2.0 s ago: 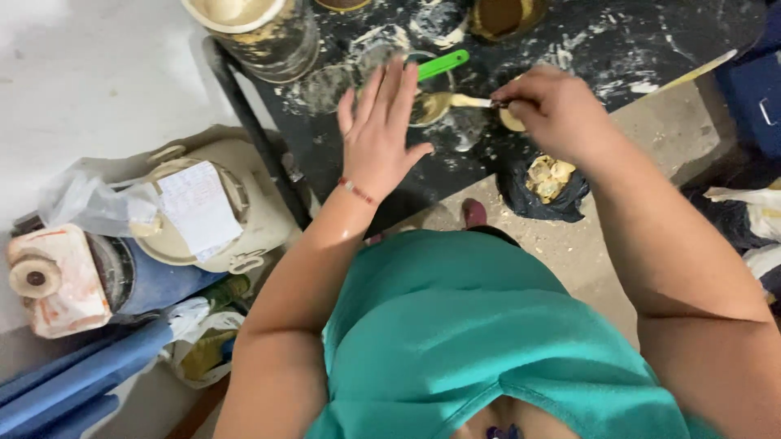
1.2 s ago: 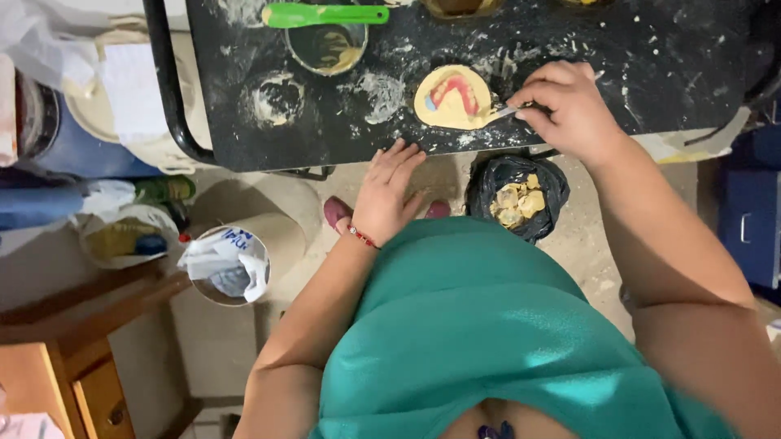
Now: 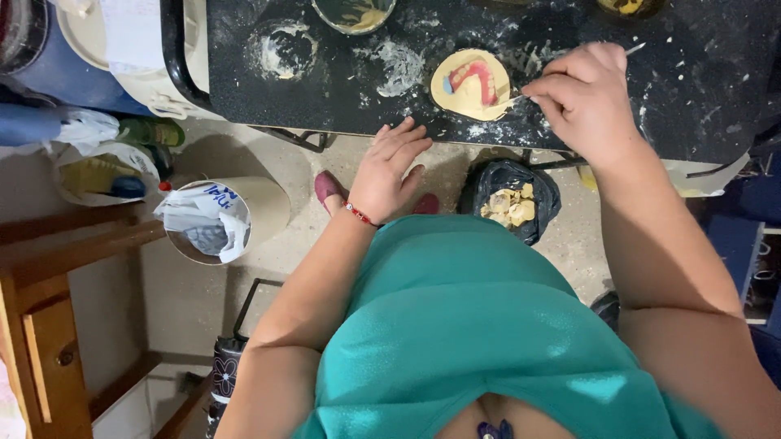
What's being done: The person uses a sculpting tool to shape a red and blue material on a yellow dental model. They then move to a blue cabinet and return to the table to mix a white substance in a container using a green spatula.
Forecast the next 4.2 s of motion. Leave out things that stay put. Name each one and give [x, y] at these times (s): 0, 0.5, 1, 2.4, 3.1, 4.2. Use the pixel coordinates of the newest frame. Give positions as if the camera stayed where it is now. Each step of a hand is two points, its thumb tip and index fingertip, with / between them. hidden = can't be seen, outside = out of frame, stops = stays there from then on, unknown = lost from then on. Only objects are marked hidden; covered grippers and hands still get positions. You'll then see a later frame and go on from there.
metal sculpting tool: [543, 85] [548, 82] [549, 75] [546, 70] [550, 79] outside
clear mixing cup: [354, 6] [354, 6] [354, 6] [354, 6] [354, 6] outside
left hand: [419, 164]/[431, 142] [420, 166]/[431, 144] [419, 166]/[430, 145] [417, 161]/[430, 146] [417, 159]/[429, 145] [401, 10]/outside
right hand: [527, 86]/[526, 92] [543, 80]/[541, 80] [541, 78]/[540, 73] [542, 72]/[537, 65] [551, 79]/[542, 73] outside

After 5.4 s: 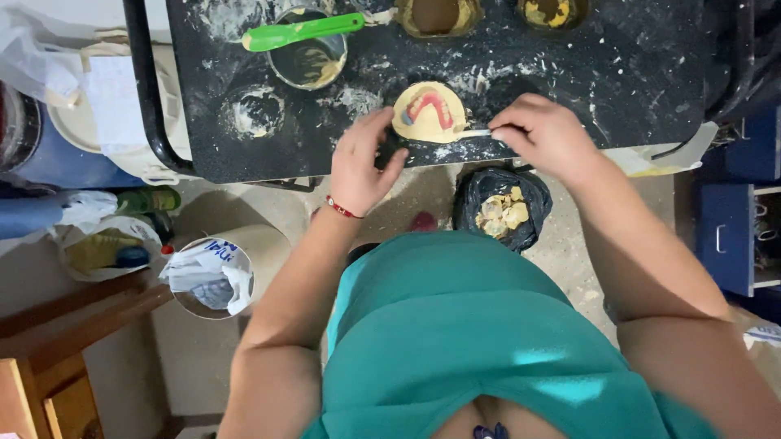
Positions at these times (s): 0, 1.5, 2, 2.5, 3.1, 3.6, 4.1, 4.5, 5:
metal sculpting tool: [493, 132] [490, 113] [488, 106] [496, 136] [489, 135] [489, 134] [490, 130] [488, 131] [494, 126]
left hand: [405, 151]/[393, 111] [391, 154]/[391, 144] [393, 151]/[380, 119] [421, 153]/[398, 79] [425, 175]/[393, 119] [409, 178]/[398, 143] stops
right hand: [494, 132]/[494, 127] [490, 110]/[491, 107] [490, 105]/[492, 99] [499, 140]/[498, 132] [494, 136]/[495, 134] [496, 132]/[497, 132] [496, 130]/[498, 126] [495, 131]/[498, 129] [503, 127]/[506, 124]

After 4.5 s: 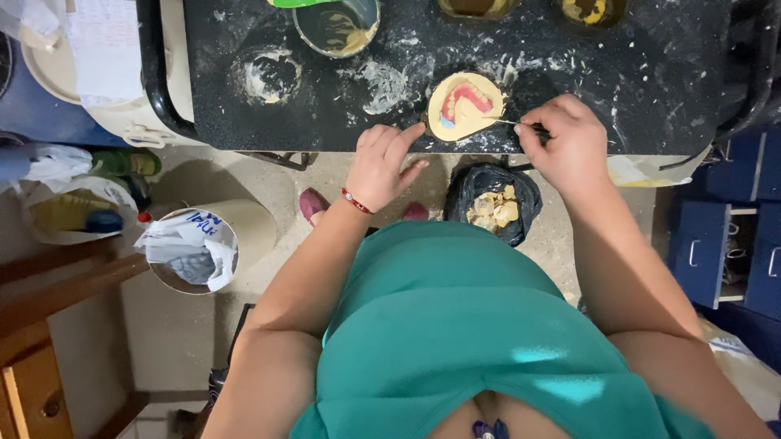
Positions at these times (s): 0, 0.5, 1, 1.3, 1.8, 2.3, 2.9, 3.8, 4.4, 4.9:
metal sculpting tool: [515, 123] [521, 118] [527, 119] [539, 99] [389, 11] [372, 35] [455, 75] [476, 126] [386, 21] [370, 46]
green spatula: [311, 1] [311, 1] [311, 1] [311, 1] [311, 1] outside outside outside outside outside
left hand: [422, 159]/[421, 126] [423, 159]/[421, 126] [423, 159]/[420, 126] [422, 157]/[420, 125] [345, 86]/[311, 11] [349, 61]/outside [351, 117]/[325, 66] [395, 173]/[399, 159] [341, 84]/[309, 23] [341, 65]/outside
right hand: [522, 124]/[526, 121] [530, 120]/[533, 118] [533, 118]/[536, 115] [548, 105]/[549, 99] [434, 28]/[416, 12] [407, 47]/[406, 44] [463, 79]/[461, 72] [485, 117]/[482, 121] [390, 17]/[384, 11] [380, 44]/[391, 57]

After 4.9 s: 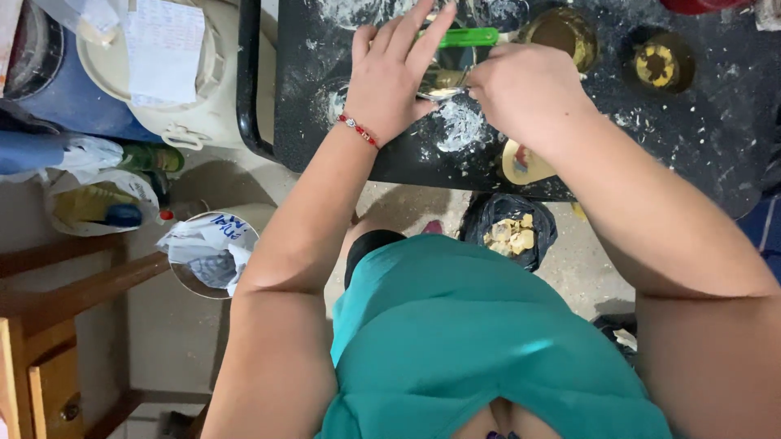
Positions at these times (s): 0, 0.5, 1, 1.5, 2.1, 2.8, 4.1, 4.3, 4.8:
metal sculpting tool: [469, 89] [579, 166] [562, 174] [575, 170] [570, 158] [572, 153] [593, 169] [564, 184] [567, 177]
green spatula: [449, 38] [430, 40] stops
left hand: [429, 100]/[447, 14] [472, 190]/[471, 161] [468, 211]/[481, 192] [464, 208]/[478, 194] [462, 209]/[478, 195] [460, 209]/[477, 196] [465, 208]/[477, 197] [467, 210]/[480, 197] [470, 209]/[485, 196]
right hand: [479, 88]/[487, 101] [578, 170]/[573, 163] [559, 180]/[556, 180] [563, 156]/[556, 167] [557, 140]/[553, 151] [555, 141]/[557, 152] [587, 159]/[578, 162] [566, 187]/[561, 183] [570, 187]/[566, 182]

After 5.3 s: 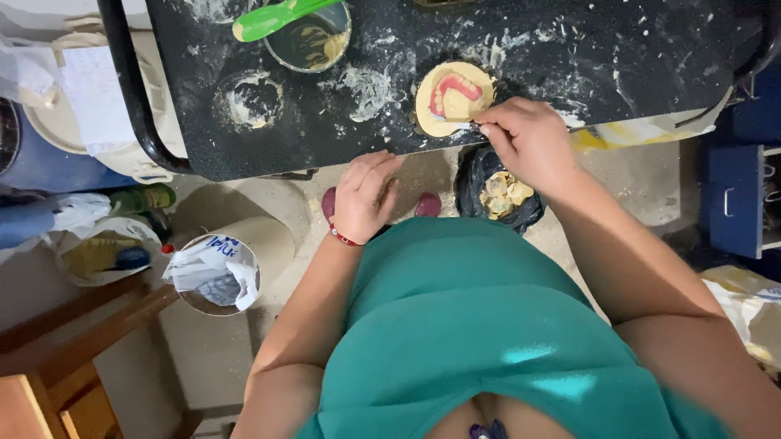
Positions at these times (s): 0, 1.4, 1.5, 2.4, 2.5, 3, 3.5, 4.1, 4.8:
metal sculpting tool: [478, 121] [488, 114] [489, 120] [488, 116] [488, 117] [488, 113] [485, 129] [489, 125] [502, 127]
right hand: [483, 127]/[477, 122] [500, 122]/[494, 117] [498, 126]/[493, 120] [497, 122]/[492, 118] [495, 124]/[491, 117] [492, 125]/[490, 114] [490, 136]/[488, 125] [496, 134]/[492, 123] [507, 136]/[506, 124]

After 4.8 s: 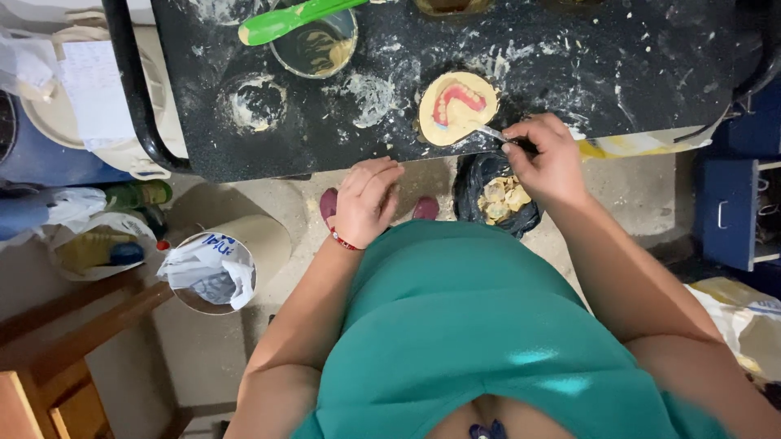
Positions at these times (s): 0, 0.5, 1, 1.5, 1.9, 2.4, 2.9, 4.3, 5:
metal sculpting tool: [503, 137] [388, 65] [398, 63] [428, 38] [530, 119] [486, 67] [461, 62] [499, 128] [493, 158]
yellow dental model with red denture: [458, 107] [458, 107] [458, 107] [458, 107] [455, 113] [432, 109] [431, 110] [432, 113] [450, 118]
green spatula: [299, 15] [315, 8] [323, 12] [330, 14] [308, 21] stops
left hand: [396, 184]/[403, 169] [349, 87]/outside [351, 60]/outside [367, 77]/outside [436, 176]/[440, 50] [423, 216]/[399, 105] [420, 152]/[406, 59] [418, 142]/[440, 44] [449, 159]/[440, 64]
right hand: [508, 145]/[508, 133] [396, 74]/[385, 59] [406, 75]/[403, 65] [432, 37]/[428, 44] [537, 115]/[515, 128] [484, 50]/[472, 68] [469, 67]/[460, 55] [508, 135]/[501, 120] [496, 164]/[491, 149]

